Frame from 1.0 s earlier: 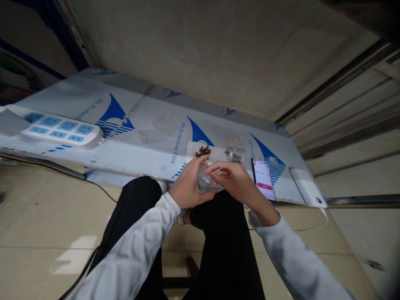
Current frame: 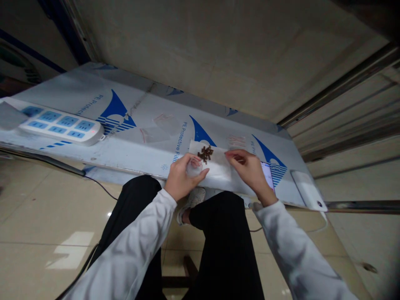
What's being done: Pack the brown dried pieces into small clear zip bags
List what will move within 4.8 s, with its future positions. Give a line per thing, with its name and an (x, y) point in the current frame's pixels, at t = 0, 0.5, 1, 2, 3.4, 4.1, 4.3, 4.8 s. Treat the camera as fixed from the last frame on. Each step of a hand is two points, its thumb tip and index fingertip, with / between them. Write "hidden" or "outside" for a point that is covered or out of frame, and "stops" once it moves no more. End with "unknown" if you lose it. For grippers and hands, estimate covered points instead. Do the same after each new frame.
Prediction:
small clear zip bag: (194, 166) (192, 166) (195, 166) (188, 166) (184, 181) (182, 173) (182, 172) (179, 183)
pinch of brown dried pieces: hidden (210, 156) (202, 156) hidden hidden hidden hidden hidden
left hand: (207, 171)/(200, 163) (207, 169)/(197, 162) (206, 170)/(198, 162) (201, 166)/(194, 160) (198, 192)/(200, 185) (196, 167)/(197, 162) (195, 163)/(195, 160) (191, 181)/(198, 171)
right hand: (226, 158)/(222, 155) (211, 158)/(211, 158) (206, 157)/(202, 156) (188, 159)/(188, 161) (196, 175)/(192, 176) (207, 157)/(205, 155) (208, 153)/(208, 151) (183, 167)/(180, 171)

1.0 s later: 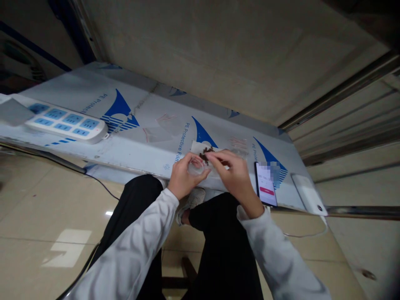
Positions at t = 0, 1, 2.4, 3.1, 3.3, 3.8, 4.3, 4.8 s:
small clear zip bag: (197, 167) (190, 166) (186, 180) (184, 172) (184, 172) (182, 182) (178, 170) (179, 168)
left hand: (208, 170)/(200, 163) (203, 167)/(196, 160) (201, 192)/(202, 185) (199, 167)/(200, 163) (198, 164)/(198, 160) (194, 181)/(200, 171) (181, 151)/(185, 152) (177, 154)/(186, 156)
right hand: (209, 157)/(204, 156) (190, 159)/(191, 161) (199, 175)/(195, 176) (208, 158)/(206, 156) (210, 154)/(210, 152) (186, 167)/(183, 170) (204, 160)/(205, 159) (208, 157)/(208, 157)

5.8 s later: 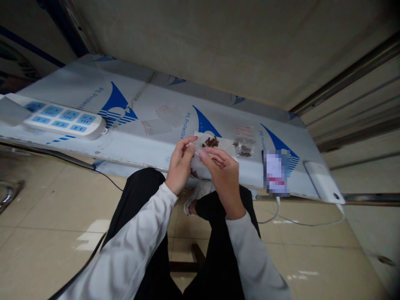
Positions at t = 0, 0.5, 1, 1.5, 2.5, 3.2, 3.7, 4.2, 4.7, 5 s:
small clear zip bag: (197, 164) (202, 161) (208, 164) (209, 166) (245, 139) stops
small clear zip bag: (156, 127) (156, 127) (156, 127) (156, 127) (156, 127) (151, 128) (189, 147) (222, 170) (222, 171) (225, 173)
left hand: (195, 146)/(196, 139) (204, 150)/(200, 150) (209, 157)/(206, 156) (212, 160)/(208, 159) (184, 138)/(197, 150) (157, 142)/(163, 150) (196, 156)/(179, 123) (231, 187)/(228, 153) (218, 179)/(219, 160) (223, 182)/(229, 162)
right hand: (202, 155)/(206, 147) (212, 157)/(216, 147) (218, 158)/(217, 157) (217, 161)/(215, 160) (258, 134)/(267, 127) (140, 129)/(146, 126) (192, 148)/(199, 140) (226, 177)/(224, 173) (214, 177)/(213, 164) (216, 181)/(215, 175)

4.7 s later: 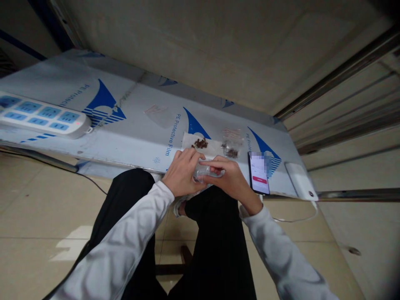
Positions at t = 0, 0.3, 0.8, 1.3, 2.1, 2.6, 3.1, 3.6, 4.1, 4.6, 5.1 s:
small clear zip bag: (208, 171) (210, 173) (189, 160) (185, 157) (187, 157) (185, 159) (178, 153) (182, 157) (168, 162) (167, 163) (172, 165)
left hand: (204, 179)/(205, 161) (208, 182)/(214, 163) (196, 162)/(193, 155) (194, 158)/(190, 152) (195, 160)/(192, 153) (194, 159)/(191, 153) (190, 152)/(184, 146) (194, 157)/(189, 150) (179, 142)/(182, 142) (178, 142)/(185, 142) (191, 155)/(193, 151)
right hand: (200, 177)/(199, 164) (201, 180)/(200, 175) (204, 152)/(203, 149) (208, 147)/(204, 142) (199, 153)/(197, 151) (194, 155)/(187, 149) (207, 154)/(206, 154) (192, 147)/(189, 148) (205, 148)/(201, 146) (205, 138)/(205, 138) (194, 138)/(195, 136)

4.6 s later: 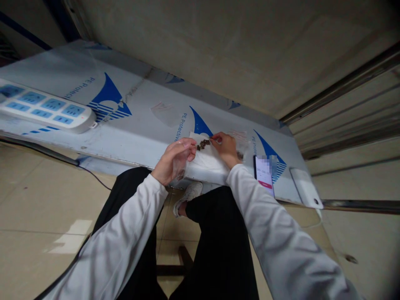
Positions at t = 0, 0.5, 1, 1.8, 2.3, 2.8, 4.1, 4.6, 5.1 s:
small clear zip bag: (180, 165) (188, 168) (192, 169) (202, 166) (202, 167) (203, 170) stops
left hand: (191, 143)/(196, 144) (203, 158)/(204, 154) (207, 176)/(210, 166) (206, 156)/(202, 157) (207, 161)/(204, 161) (211, 164)/(207, 163) (213, 167)/(210, 166) (209, 161)/(206, 161) (212, 164)/(208, 164)
right hand: (212, 140)/(212, 139) (206, 140)/(207, 138) (200, 174)/(192, 175) (211, 161)/(212, 156) (211, 163)/(210, 163) (215, 165)/(214, 165) (220, 166)/(217, 167) (223, 165)/(219, 165) (217, 167)/(215, 166)

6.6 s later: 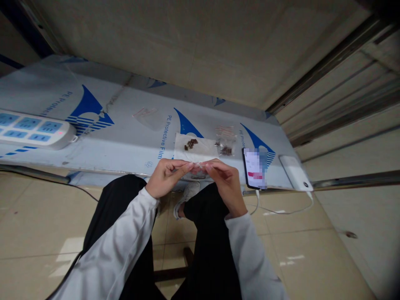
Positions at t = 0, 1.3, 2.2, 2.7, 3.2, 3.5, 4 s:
small clear zip bag: (198, 171) (225, 140) stops
small clear zip bag: (147, 117) (143, 127) (189, 178) (191, 178) (166, 163) stops
left hand: (194, 166)/(200, 169) (138, 139)/(143, 145) (201, 179)/(198, 152) (200, 182)/(201, 167) (189, 162)/(182, 158) stops
right hand: (206, 169)/(200, 168) (152, 121)/(151, 122) (187, 173)/(194, 163) (190, 180)/(189, 174) (195, 148)/(195, 140) (192, 145)/(189, 143) (193, 142)/(192, 138)

